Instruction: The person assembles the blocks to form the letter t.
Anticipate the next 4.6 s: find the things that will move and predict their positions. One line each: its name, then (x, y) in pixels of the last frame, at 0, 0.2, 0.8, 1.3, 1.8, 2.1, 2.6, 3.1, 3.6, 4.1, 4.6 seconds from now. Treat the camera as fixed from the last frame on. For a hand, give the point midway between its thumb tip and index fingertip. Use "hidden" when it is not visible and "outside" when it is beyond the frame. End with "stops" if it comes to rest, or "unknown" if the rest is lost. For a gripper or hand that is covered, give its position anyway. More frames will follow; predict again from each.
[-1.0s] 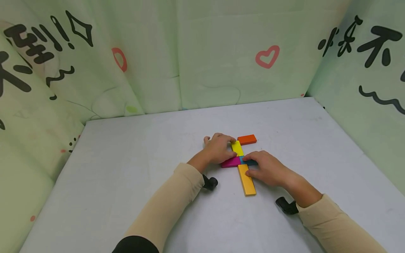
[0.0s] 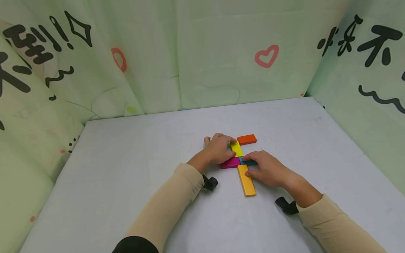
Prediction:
left hand: (240, 147) (240, 147) (244, 156) (246, 161) (248, 160) (249, 161) (248, 162) (248, 161) (248, 161) (248, 160) (236, 149)

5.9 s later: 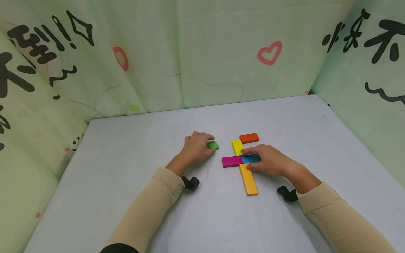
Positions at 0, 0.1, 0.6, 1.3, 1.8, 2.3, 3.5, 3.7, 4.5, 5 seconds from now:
small green square block: (213, 145) (213, 145) (212, 147) (216, 152) (227, 165) (239, 176) (256, 196) (259, 198) (260, 202) (259, 202)
left hand: (219, 145) (219, 144) (219, 146) (220, 151) (232, 164) (242, 176) (259, 193) (262, 196) (262, 200) (262, 200)

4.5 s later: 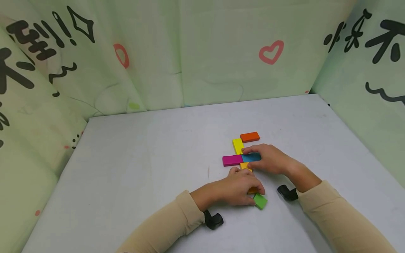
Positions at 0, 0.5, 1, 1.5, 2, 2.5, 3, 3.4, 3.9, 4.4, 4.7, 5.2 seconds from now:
red-orange rectangular block: (250, 137) (250, 137) (250, 137) (250, 137) (250, 137) (250, 137) (250, 137) (250, 137) (251, 138) (258, 140) (259, 144) (265, 155)
left hand: (263, 199) (263, 199) (253, 184) (245, 168) (246, 159) stops
right hand: (249, 159) (248, 159) (249, 159) (248, 159) (249, 159) (249, 159) (255, 143) (254, 136) (254, 138) (260, 140) (262, 143) (267, 154)

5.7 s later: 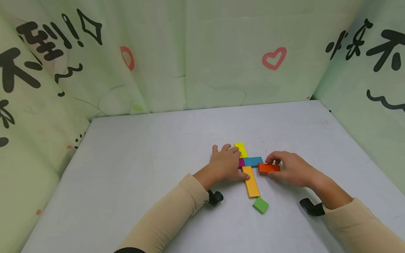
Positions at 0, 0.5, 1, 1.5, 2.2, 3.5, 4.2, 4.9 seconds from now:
red-orange rectangular block: (269, 169) (271, 177) (274, 184) (278, 193) (281, 203) (281, 210) stops
right hand: (271, 168) (271, 176) (273, 183) (278, 193) (282, 202) (281, 209) stops

